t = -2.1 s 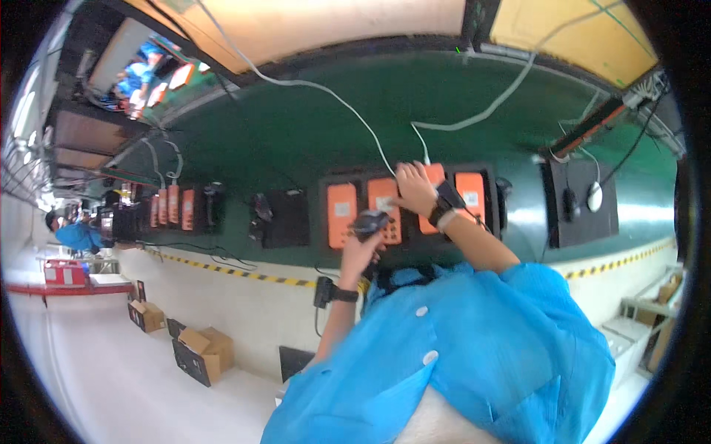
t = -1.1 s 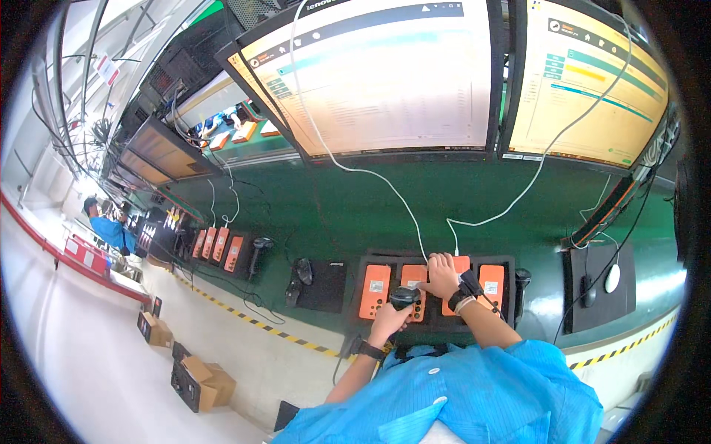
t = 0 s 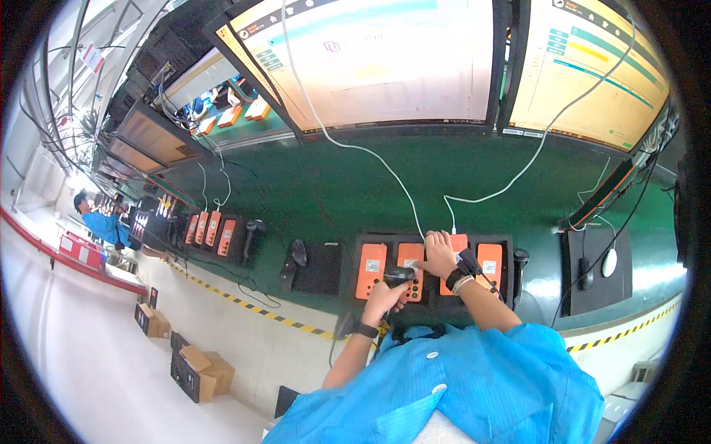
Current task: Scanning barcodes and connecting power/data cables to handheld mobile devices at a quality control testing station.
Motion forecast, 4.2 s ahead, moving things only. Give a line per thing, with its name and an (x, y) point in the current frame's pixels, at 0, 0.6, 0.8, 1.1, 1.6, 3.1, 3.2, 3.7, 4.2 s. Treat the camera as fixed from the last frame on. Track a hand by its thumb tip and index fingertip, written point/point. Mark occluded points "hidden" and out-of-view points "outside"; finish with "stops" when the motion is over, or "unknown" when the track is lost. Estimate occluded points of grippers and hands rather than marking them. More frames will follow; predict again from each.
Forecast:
black barcode scanner: (398, 276) (344, 248) stops
white USB cable: (375, 155) (391, 155) (399, 160) (393, 158) (378, 179) (430, 174) (430, 174) (430, 174) hidden
left hand: (405, 283)/(403, 292) (352, 252)/(341, 253) (349, 257)/(339, 255) (398, 268)/(391, 260) (407, 273)/(402, 262) (347, 329)/(349, 327) (339, 334)/(341, 331) (271, 360)/(276, 360) (244, 340)/(249, 341)
right hand: (417, 265)/(427, 241) (406, 280)/(421, 271) (408, 278)/(423, 272) (413, 267)/(423, 263) (427, 275)/(428, 275) (400, 253)/(401, 243) (357, 294)/(358, 286) (256, 359)/(261, 355) (224, 314)/(230, 309)

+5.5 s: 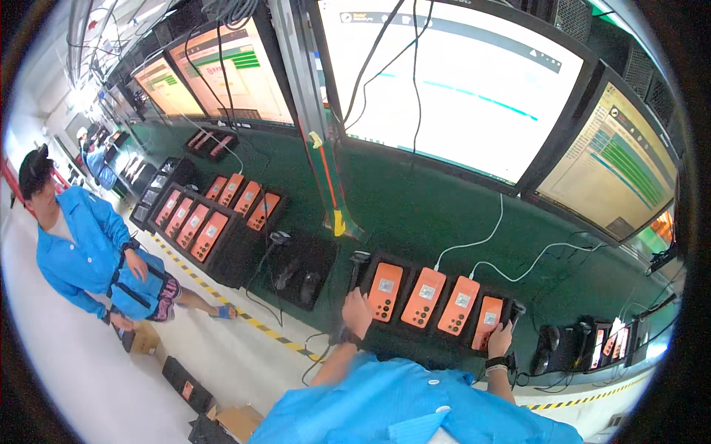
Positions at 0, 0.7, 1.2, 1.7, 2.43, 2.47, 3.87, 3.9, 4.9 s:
white USB cable: (528, 270) (528, 270) (527, 275) (539, 273) (563, 268) stops
right hand: (502, 323)/(509, 319) (473, 293)/(481, 286) (471, 270)/(468, 277) (484, 270)/(486, 274) (472, 292)/(475, 284) (472, 292)/(475, 284) (462, 288)/(466, 280) stops

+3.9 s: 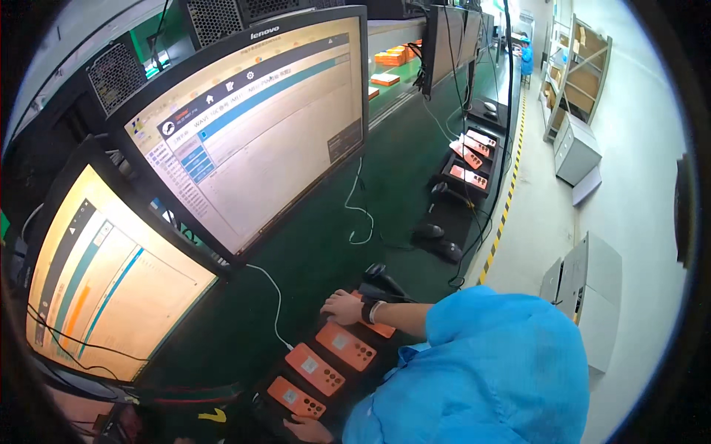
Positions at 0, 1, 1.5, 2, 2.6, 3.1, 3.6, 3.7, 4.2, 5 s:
white USB cable: (278, 299) (278, 299) (278, 299) (278, 299) (282, 297) (286, 293) (283, 316) (284, 316) (286, 314) (274, 315)
right hand: (329, 321)/(322, 314) (327, 318)/(319, 312) (330, 321)/(323, 315) (328, 322)/(322, 314) (300, 343)/(301, 336) (296, 340)/(300, 342) (301, 360)/(305, 356) (301, 361)/(306, 356) (301, 355)/(304, 351) (296, 352)/(301, 349)

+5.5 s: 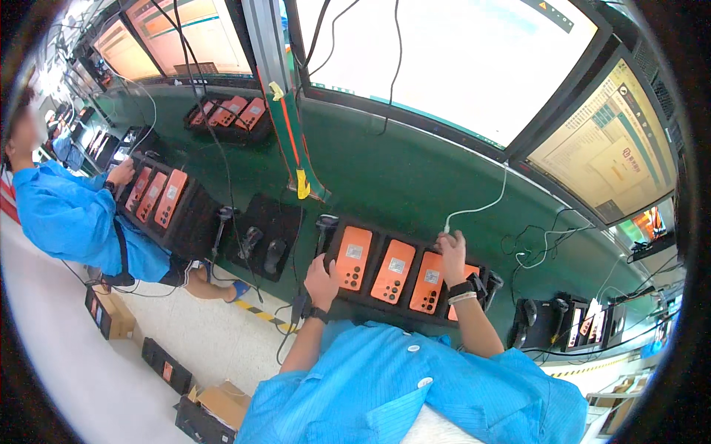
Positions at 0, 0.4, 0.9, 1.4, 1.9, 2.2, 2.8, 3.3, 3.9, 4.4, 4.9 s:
white USB cable: (489, 205) (465, 195) stops
black foam tray: (230, 114) (230, 114) (230, 114) (230, 114) (230, 114) (230, 114) (230, 114) (233, 116) (281, 122) (400, 165) (427, 266)
left hand: (333, 262)/(323, 255) (332, 262)/(324, 256) (332, 262)/(323, 256) (332, 262)/(323, 255) (333, 260)/(323, 252) (329, 268)/(318, 260) (312, 292)/(305, 283) (268, 399)/(270, 400) (265, 366)/(269, 368) (287, 342)/(293, 343) (304, 283)/(309, 284)
right hand: (443, 239)/(453, 233) (444, 259)/(447, 245) (444, 261)/(446, 247) (444, 261)/(446, 246) (443, 256)/(445, 243) (445, 255)/(446, 240) (384, 188)/(382, 181) (317, 147)/(315, 149) (366, 173)/(366, 164) (464, 239)/(473, 235) (489, 313)/(486, 297)

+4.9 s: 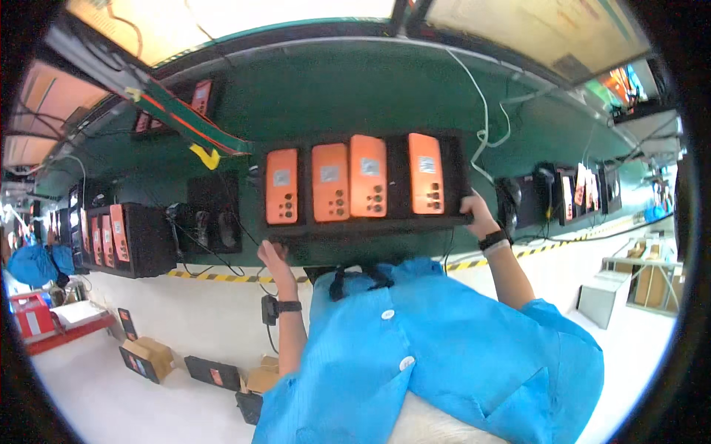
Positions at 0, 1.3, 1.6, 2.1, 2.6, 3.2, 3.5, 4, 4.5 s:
white USB cable: (507, 117) (507, 117) (507, 117) (507, 117) (507, 117) (498, 119) (497, 121) (497, 120) (483, 129)
white USB cable: (484, 111) (392, 97) (390, 97) (395, 88) (372, 99) (380, 83) stops
orange smartphone: (427, 173) (427, 173) (427, 173) (427, 173) (427, 173) (427, 173) (427, 173) (434, 190) (424, 184)
orange smartphone: (368, 175) (388, 189) stops
black barcode scanner: hidden (456, 176) (473, 179) (472, 179) (464, 167) stops
left hand: (265, 242)/(273, 240) (426, 184)/(422, 158) (422, 182)/(419, 156) (421, 181)/(419, 155) (386, 135)/(377, 114) (416, 189)/(399, 172) (418, 183)/(408, 155) (425, 182)/(414, 159) (411, 191)/(403, 173)
right hand: (464, 206)/(457, 189) (447, 192)/(451, 193) (465, 201)/(463, 200) (463, 203)/(461, 206) (460, 154)/(467, 154) (475, 151)/(467, 150) (451, 166)/(446, 159) (448, 162)/(445, 156) (420, 194)/(417, 187)

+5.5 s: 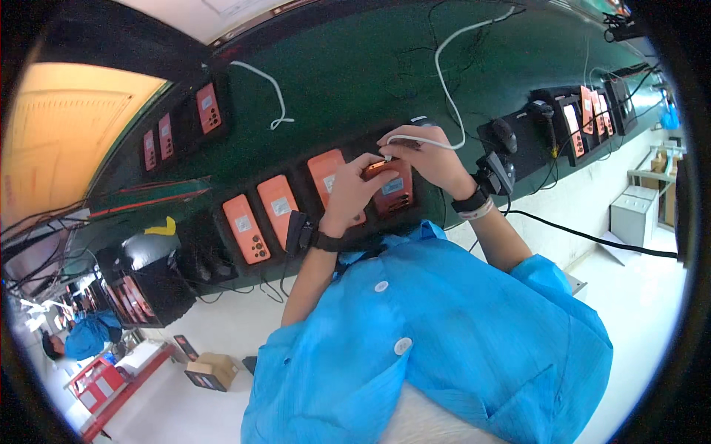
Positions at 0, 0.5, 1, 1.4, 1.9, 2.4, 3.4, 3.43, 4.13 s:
white USB cable: (441, 78) (433, 71) (426, 73) stops
white USB cable: (273, 84) (273, 84) (305, 84) (241, 146) (238, 145) (252, 140) (269, 138) (268, 144) (201, 228)
orange smartphone: (390, 184) (385, 176) (382, 153) stops
orange smartphone: (247, 229) (247, 229) (247, 229) (247, 229) (247, 229) (247, 229) (247, 229) (246, 232) (241, 256)
black barcode scanner: hidden hidden (224, 209) (232, 209) (237, 245) (241, 247) hidden hidden (195, 245)
left hand: (395, 175)/(387, 163) (358, 178)/(352, 165) (225, 232)/(218, 228) (243, 219)/(239, 214) (248, 265)/(250, 260) (258, 259)/(263, 267) (228, 209)/(220, 202) (230, 209)/(223, 201) (248, 240)/(244, 231)
right hand: (390, 150)/(385, 145) (381, 152)/(373, 133) (289, 128)/(293, 111) (256, 213)/(257, 197) (255, 214)/(252, 194) (260, 217)/(259, 190) (264, 218)/(266, 209) (264, 220)/(265, 210) (229, 239)/(226, 237)

